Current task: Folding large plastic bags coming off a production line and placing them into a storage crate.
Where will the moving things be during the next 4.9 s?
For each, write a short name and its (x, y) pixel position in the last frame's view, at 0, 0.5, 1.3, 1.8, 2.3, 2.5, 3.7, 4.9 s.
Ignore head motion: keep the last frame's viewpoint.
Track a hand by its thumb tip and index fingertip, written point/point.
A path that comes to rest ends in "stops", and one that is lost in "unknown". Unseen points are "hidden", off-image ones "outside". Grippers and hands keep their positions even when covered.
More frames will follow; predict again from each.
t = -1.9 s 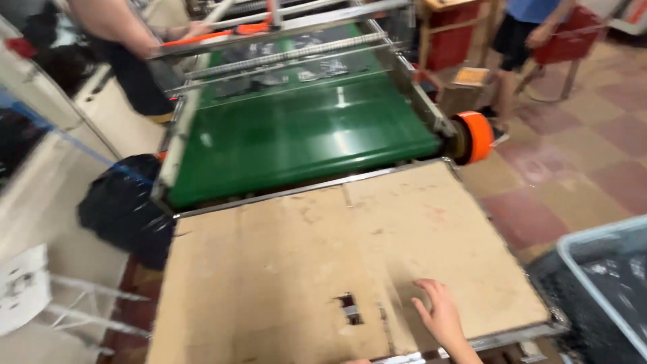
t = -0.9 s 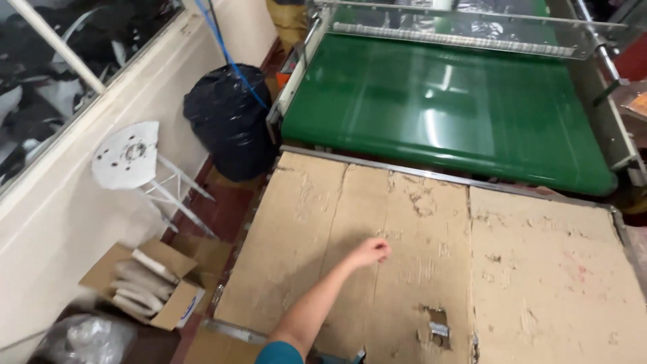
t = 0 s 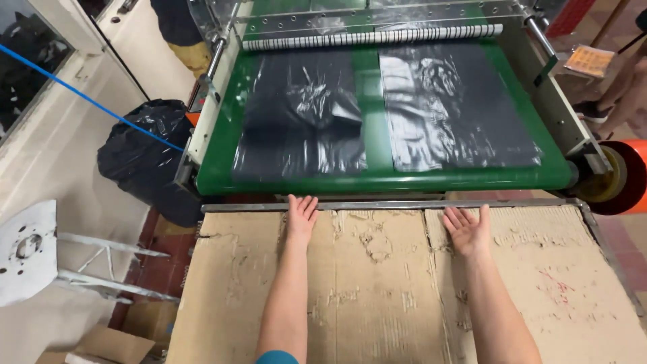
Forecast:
black plastic bag: (301, 111) (278, 208) outside outside outside outside outside (288, 334)
black plastic bag: (453, 106) (470, 216) outside stops
left hand: (289, 192)/(302, 196) (259, 278)/(269, 311) outside outside outside outside (117, 303)/(170, 299) (272, 287)/(290, 296)
right hand: (487, 203)/(461, 208) (501, 310)/(498, 304) outside outside outside outside (352, 301)/(350, 297) (320, 264)/(315, 256)

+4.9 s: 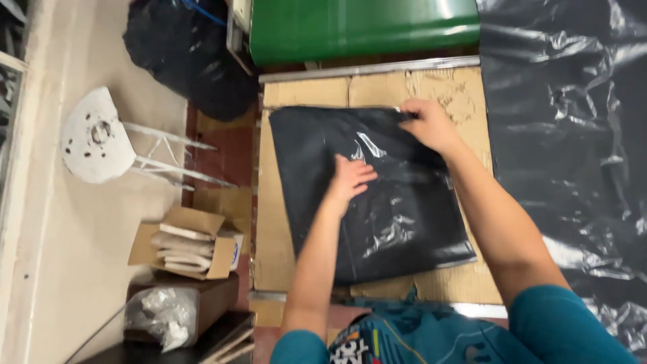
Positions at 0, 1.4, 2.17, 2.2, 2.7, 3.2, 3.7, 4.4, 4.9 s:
black plastic bag: (369, 194) (374, 231) (377, 231) (377, 232) (341, 244) stops
black plastic bag: (576, 142) (576, 142) (576, 142) (576, 142) (579, 170) (596, 175) (626, 148) (543, 177) (542, 176)
left hand: (348, 154)/(364, 164) (337, 303)/(327, 275) (334, 232)/(329, 228) (332, 230)/(325, 227) (477, 326)/(490, 297) (543, 312)/(562, 310) (582, 265)/(564, 282) (496, 94)/(475, 102) (490, 97)/(467, 93)
right hand: (402, 125)/(397, 117) (387, 248)/(390, 222) (411, 264)/(405, 262) (412, 266)/(405, 262) outside outside outside outside outside

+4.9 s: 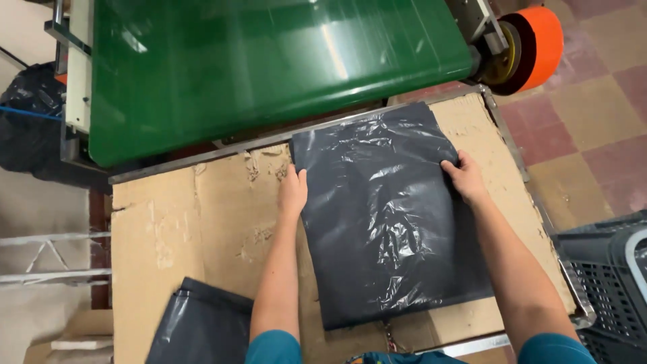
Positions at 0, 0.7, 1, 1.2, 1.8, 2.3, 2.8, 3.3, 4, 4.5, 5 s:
black plastic bag: (202, 329) (202, 329) (202, 329) (202, 329) (202, 329) (202, 329) (202, 329) (202, 329) (202, 329) (202, 329) (227, 334)
black plastic bag: (389, 217) (389, 218) (389, 216) (384, 211) (393, 256) (399, 261) (400, 249) (414, 264) (423, 251) (342, 272) (340, 328)
left hand: (303, 170)/(292, 166) (378, 202)/(368, 178) (410, 229)/(403, 202) (408, 223)/(399, 212) (309, 235)/(309, 234) (413, 258)/(398, 227) (360, 327)/(360, 322) (361, 254)/(382, 277) (380, 283)/(363, 277) outside (167, 332)/(163, 329)
right hand: (442, 161)/(446, 161) (420, 154)/(449, 134) (420, 149)/(438, 139) (415, 133)/(421, 120) (475, 264)/(472, 260) (385, 249)/(390, 219) (393, 327)/(384, 290) (451, 312)/(452, 326) (455, 302)/(459, 297) (360, 327)/(359, 298) outside/(322, 358)

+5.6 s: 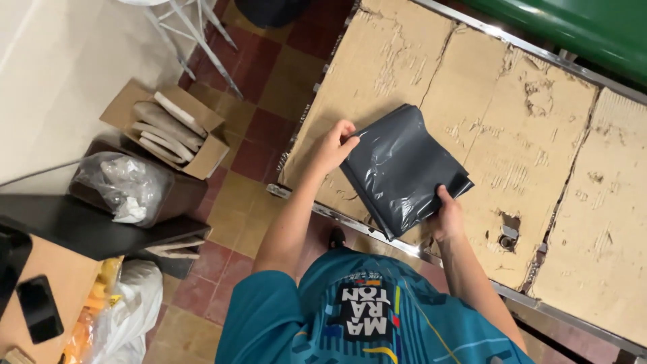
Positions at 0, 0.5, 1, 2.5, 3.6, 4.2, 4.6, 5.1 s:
black plastic bag: (394, 180) (398, 173) (405, 175) outside outside hidden hidden hidden
black plastic bag: (406, 169) (404, 168) (416, 175) outside outside hidden hidden hidden
black plastic bag: hidden hidden hidden outside outside outside outside (510, 96)
black plastic bag: hidden hidden hidden outside outside outside outside (590, 160)
left hand: (360, 142)/(352, 132) (399, 165)/(389, 132) (405, 141)/(391, 111) (626, 311)/(622, 303) (493, 150)/(489, 154) (491, 13)/(483, 23) (471, 36)/(464, 47) (427, 183)/(422, 175)
right hand: (438, 184)/(435, 183) (380, 222)/(405, 186) (408, 208)/(437, 173) outside outside outside outside (622, 272)/(618, 264)

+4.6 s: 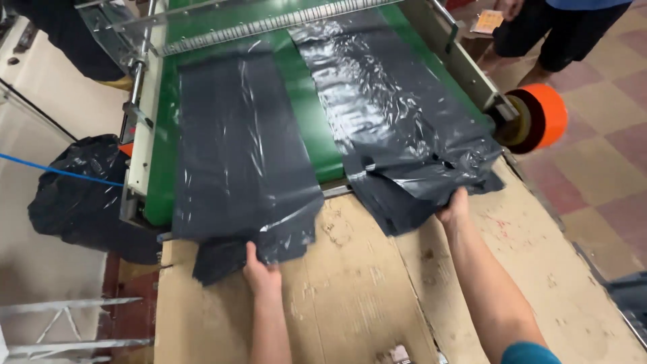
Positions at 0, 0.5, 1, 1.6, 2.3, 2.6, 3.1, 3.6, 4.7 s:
black plastic bag: (243, 162) (267, 303) outside (245, 345) (261, 292) (268, 309) (268, 317) (270, 314) outside
black plastic bag: (399, 121) (434, 224) (459, 264) stops
left hand: (250, 240)/(257, 243) outside outside (198, 344)/(186, 322) outside outside outside (268, 326)/(262, 310) (253, 362)/(238, 348)
right hand: (454, 168)/(442, 170) (507, 353)/(501, 341) outside (339, 312)/(343, 312) (354, 338)/(364, 318) (368, 345)/(375, 343) (346, 310)/(349, 284) (293, 230)/(293, 202) outside

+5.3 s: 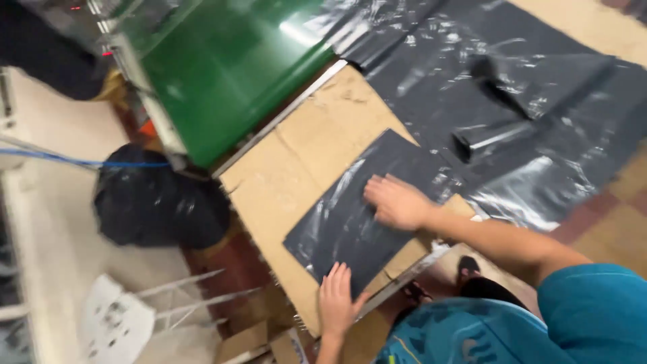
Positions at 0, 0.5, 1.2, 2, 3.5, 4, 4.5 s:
black plastic bag: (362, 214) (368, 206) (386, 203) stops
black plastic bag: (490, 91) (490, 91) (452, 102) (445, 89) (452, 87) (441, 101) (454, 75)
left hand: (369, 290)/(348, 269) (301, 214)/(326, 218) (471, 108)/(453, 97) (628, 161)/(624, 167) (595, 149)/(602, 138) (581, 211)/(583, 188) (525, 196)/(490, 163)
right hand: (375, 216)/(366, 194) (400, 231)/(391, 238) (617, 67)/(632, 54) (636, 61)/(625, 32) (626, 109)/(605, 113) (607, 120)/(620, 106) (623, 22)/outside

